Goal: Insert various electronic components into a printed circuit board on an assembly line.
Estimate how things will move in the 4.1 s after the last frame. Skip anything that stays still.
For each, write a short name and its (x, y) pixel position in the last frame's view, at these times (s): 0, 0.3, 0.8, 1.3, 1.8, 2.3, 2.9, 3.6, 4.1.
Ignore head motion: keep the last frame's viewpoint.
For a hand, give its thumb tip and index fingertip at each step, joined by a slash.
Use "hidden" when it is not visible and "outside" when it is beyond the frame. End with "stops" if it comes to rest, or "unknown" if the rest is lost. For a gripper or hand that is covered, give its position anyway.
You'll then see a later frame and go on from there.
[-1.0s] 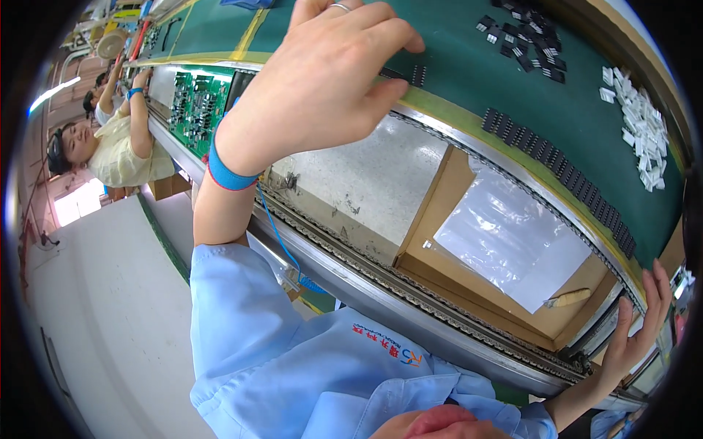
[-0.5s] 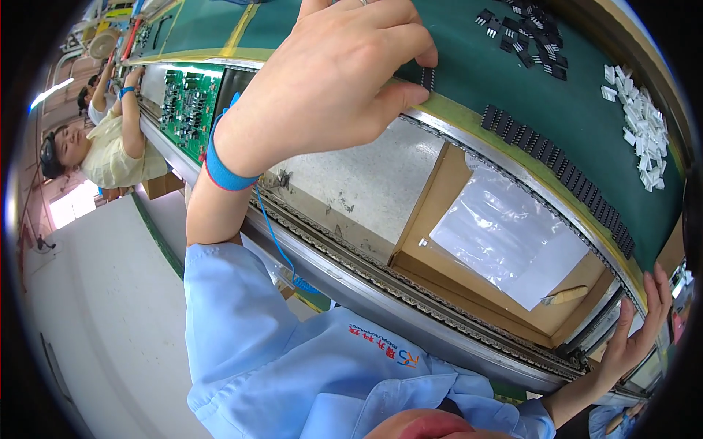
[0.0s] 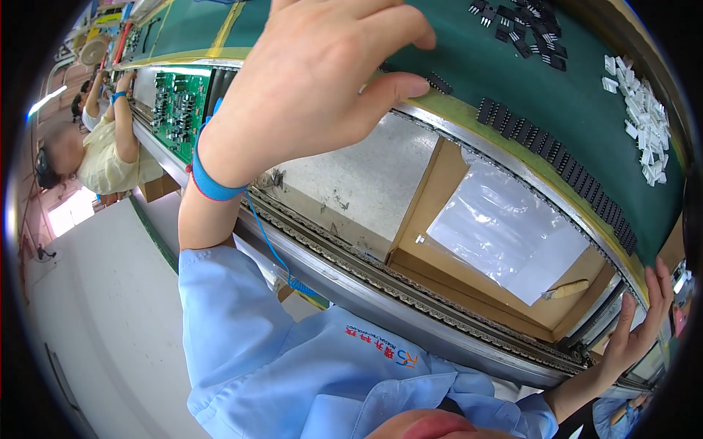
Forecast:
black IC socket: (438, 82) (437, 82) (432, 76) (465, 101) (480, 105) stops
black IC socket: (381, 63) (381, 63) (381, 63) (381, 63) (381, 63) (382, 61) (407, 73) (453, 92) (466, 96)
left hand: (408, 88)/(408, 57) (413, 91)/(415, 68) (409, 86)/(437, 53) (464, 109)/(489, 84) (364, 56)/(377, 19) (371, 75)/(374, 53) (389, 74)/(408, 53) (461, 118)/(490, 95) (354, 54)/(350, 39)

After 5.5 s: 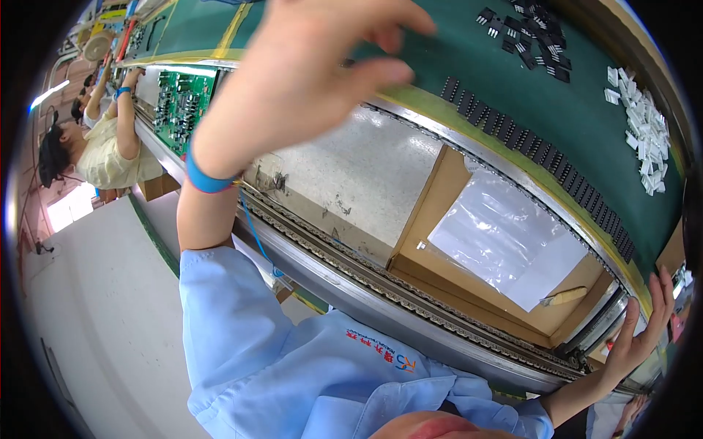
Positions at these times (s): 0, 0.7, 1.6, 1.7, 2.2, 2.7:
black IC socket: hidden hidden hidden hidden (320, 55) (409, 77)
left hand: (380, 69)/(400, 29) (376, 61)/(360, 51) (415, 98)/(428, 75) (415, 91)/(421, 58) (307, 60)/(297, 50) (399, 84)/(376, 78)

